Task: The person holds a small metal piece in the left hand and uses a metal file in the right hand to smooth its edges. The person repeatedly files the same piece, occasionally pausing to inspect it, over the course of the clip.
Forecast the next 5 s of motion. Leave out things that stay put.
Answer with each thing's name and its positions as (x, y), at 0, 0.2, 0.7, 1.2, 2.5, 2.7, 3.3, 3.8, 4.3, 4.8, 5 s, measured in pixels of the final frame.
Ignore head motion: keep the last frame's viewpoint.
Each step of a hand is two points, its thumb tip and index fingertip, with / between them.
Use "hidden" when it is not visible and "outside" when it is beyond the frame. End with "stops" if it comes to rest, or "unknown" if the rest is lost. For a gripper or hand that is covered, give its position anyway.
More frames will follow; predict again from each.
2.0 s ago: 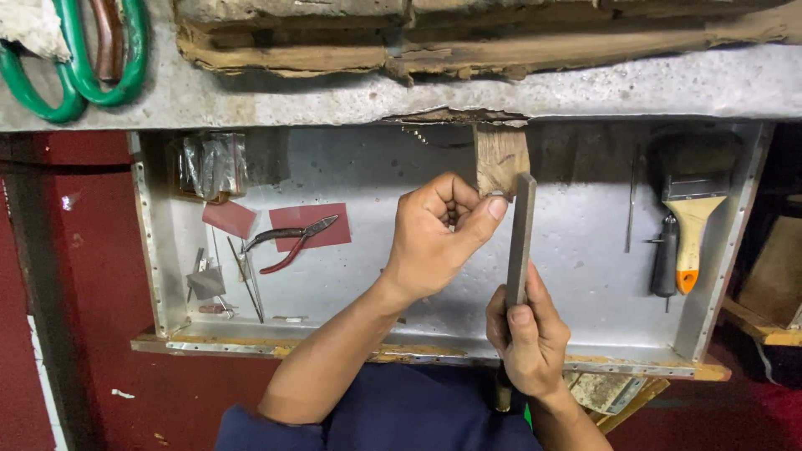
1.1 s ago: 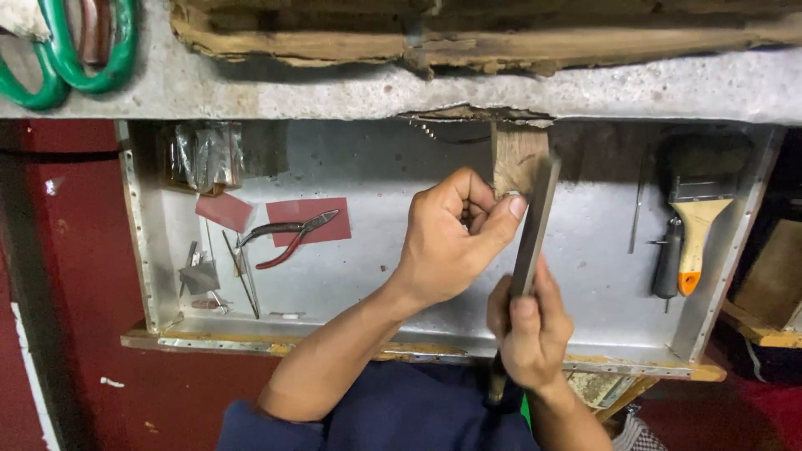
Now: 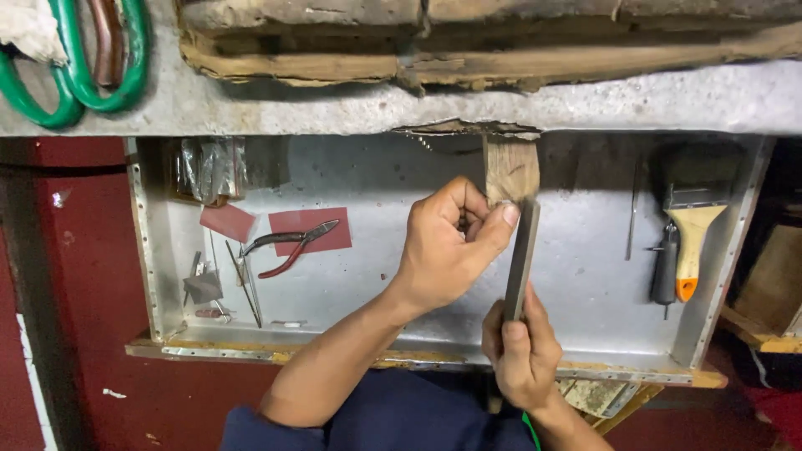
large flat metal file: (514, 301) (518, 271) (513, 300) (517, 272) (519, 266) (518, 298) (514, 293) (517, 282) (555, 273) (586, 353) (574, 352)
small metal piece: (506, 203) (506, 201) (506, 204) (505, 201) (506, 201) (508, 202) (508, 202) (506, 203) (507, 222) (526, 362) (531, 383)
left hand: (511, 211)/(476, 229) (511, 209)/(477, 230) (511, 211)/(478, 232) (512, 208)/(479, 229) (511, 207)/(479, 228) (512, 209)/(479, 227) (512, 209)/(478, 230) (512, 209)/(479, 229) (501, 233)/(486, 245) (529, 376)/(504, 374) (539, 413)/(532, 382)
right hand: (512, 327)/(526, 278) (516, 299)/(531, 244) (511, 321)/(523, 270) (517, 300)/(527, 240) (518, 292)/(533, 236) (517, 317)/(530, 266) (514, 311)/(522, 261) (517, 297)/(522, 245) (548, 298)/(562, 237) (530, 368)/(527, 351) (538, 376)/(535, 370)

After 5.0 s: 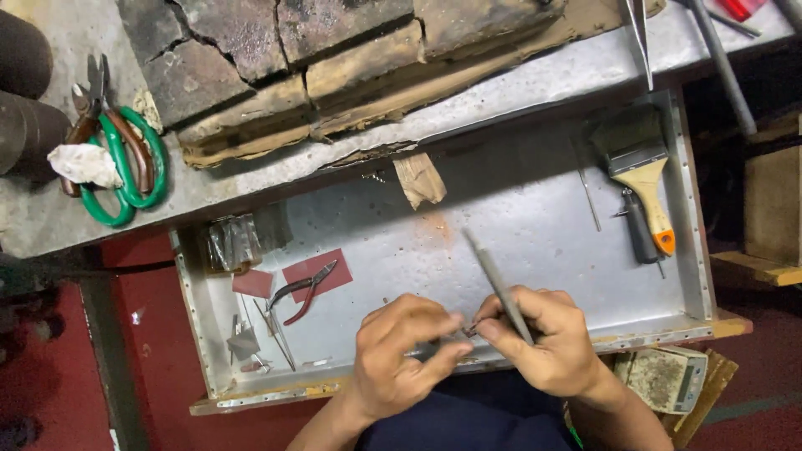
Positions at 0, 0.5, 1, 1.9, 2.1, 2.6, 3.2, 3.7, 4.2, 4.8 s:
large flat metal file: (508, 301) (528, 321) (530, 315) (520, 320) (516, 323) (519, 324) (520, 294) (528, 304) stops
left hand: (471, 346)/(455, 320) (460, 346)/(450, 338) (452, 350)/(438, 342) (454, 337)/(433, 313) (443, 307)/(434, 307) (456, 326)/(457, 322) (474, 346)/(459, 322) (459, 353)/(453, 323) stops
right hand: (480, 326)/(483, 326) (472, 340)/(481, 328) (474, 337)/(478, 326) (470, 348)/(475, 334) (467, 344)/(472, 336) (469, 335)/(476, 329) (487, 318)/(483, 329) (478, 335)/(474, 324) stops

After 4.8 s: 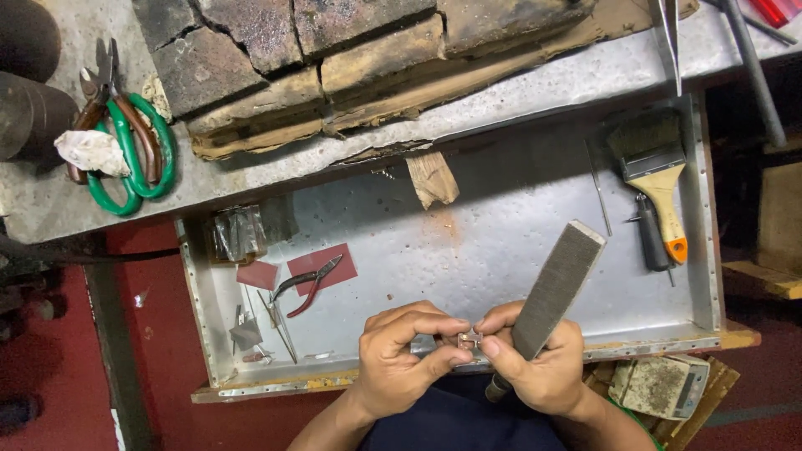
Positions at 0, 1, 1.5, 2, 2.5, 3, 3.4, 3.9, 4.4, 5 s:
large flat metal file: (543, 311) (542, 311) (542, 311) (543, 311) (543, 312) (542, 311) (543, 309) (521, 278) (494, 283) (480, 259)
small metal piece: (467, 340) (466, 338) (467, 338) (467, 340) (467, 340) (466, 340) (470, 342) (448, 242) (444, 205) (447, 200)
left hand: (471, 356)/(465, 326) (470, 357)/(464, 325) (470, 357)/(464, 325) (469, 356)/(464, 325) (469, 354)/(463, 324) (468, 355)/(462, 325) (474, 354)/(466, 326) (446, 250)/(440, 268) (446, 214)/(448, 226) (447, 204)/(445, 221)
right hand: (486, 341)/(485, 327) (486, 339)/(484, 328) (487, 341)/(484, 329) (486, 340)/(483, 328) (486, 339)/(484, 328) (486, 339)/(484, 328) (488, 342)/(488, 328) (516, 307)/(491, 264) (498, 300)/(497, 249) (488, 278)/(479, 232)

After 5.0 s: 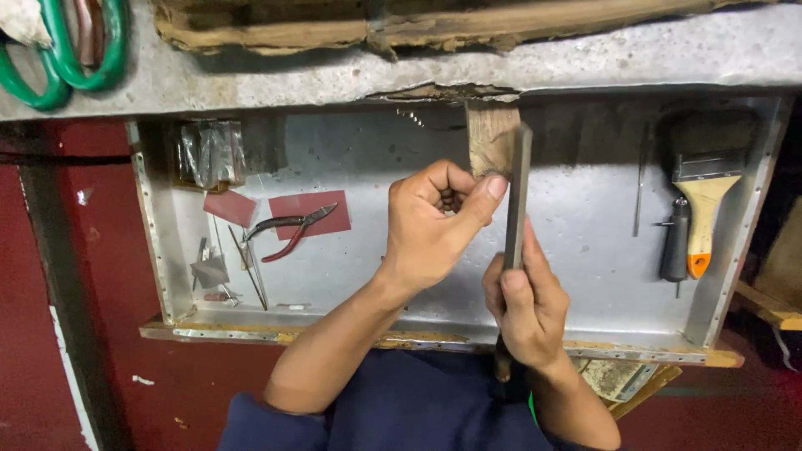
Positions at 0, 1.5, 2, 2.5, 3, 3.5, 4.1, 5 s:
large flat metal file: (513, 251) (565, 313) (565, 287) (565, 270) (525, 284) (512, 281) (562, 256) (517, 286)
small metal piece: (497, 175) (520, 322) (511, 292) (511, 289) (493, 182) (492, 175) (511, 276) (496, 179)
left hand: (499, 182)/(487, 200) (526, 333)/(525, 312) (507, 308)/(498, 308) (507, 298)/(499, 296) (494, 195)/(479, 209) (497, 184)/(487, 185) (510, 292)/(507, 272) (497, 188)/(474, 213)
right hand: (516, 274)/(520, 219) (515, 320)/(519, 320) (518, 307)/(514, 309) (518, 290)/(516, 296) (529, 307)/(538, 247) (516, 303)/(522, 245) (520, 272)/(512, 272) (522, 305)/(529, 249)

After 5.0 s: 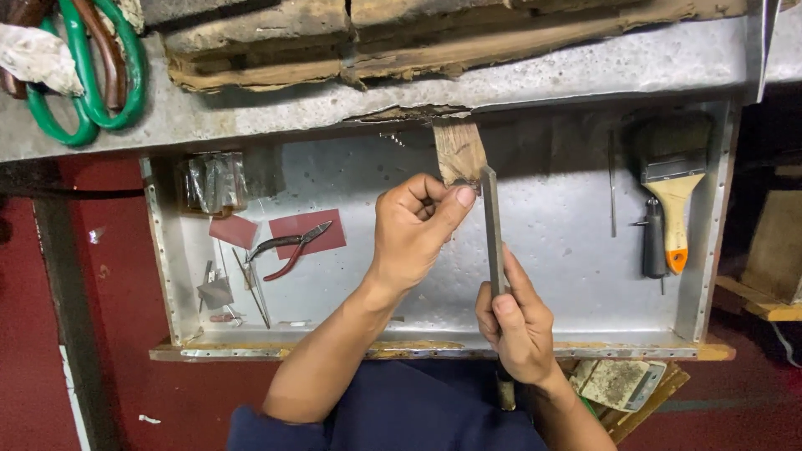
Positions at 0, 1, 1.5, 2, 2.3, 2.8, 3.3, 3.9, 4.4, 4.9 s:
large flat metal file: (497, 282) (493, 281) (491, 251) (497, 263) (494, 251) (493, 276) (493, 247) (494, 253) (494, 263) (496, 263)
right hand: (503, 300)/(506, 247) (498, 305)/(502, 253) (491, 275)/(501, 226) (498, 286)/(504, 236) (495, 274)/(507, 221) (491, 297)/(505, 247) (487, 271)/(504, 218) (483, 276)/(507, 228) (486, 283)/(503, 230) (489, 281)/(504, 227)

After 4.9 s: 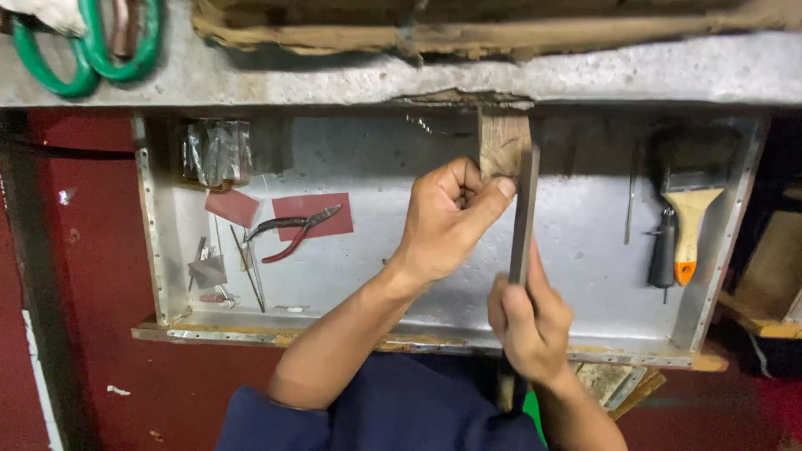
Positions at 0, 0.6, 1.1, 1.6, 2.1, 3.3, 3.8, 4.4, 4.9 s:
large flat metal file: (519, 267) (509, 285) (524, 276) (512, 273) (515, 258) (515, 264) (518, 265) (515, 285) (516, 247)
right hand: (509, 285)/(531, 230) (503, 308)/(525, 257) (527, 297)/(536, 239) (509, 289)/(522, 238) (509, 278)/(532, 229) (519, 287)/(525, 235) (512, 281)/(534, 233) (512, 308)/(529, 255) (512, 261)/(534, 212)

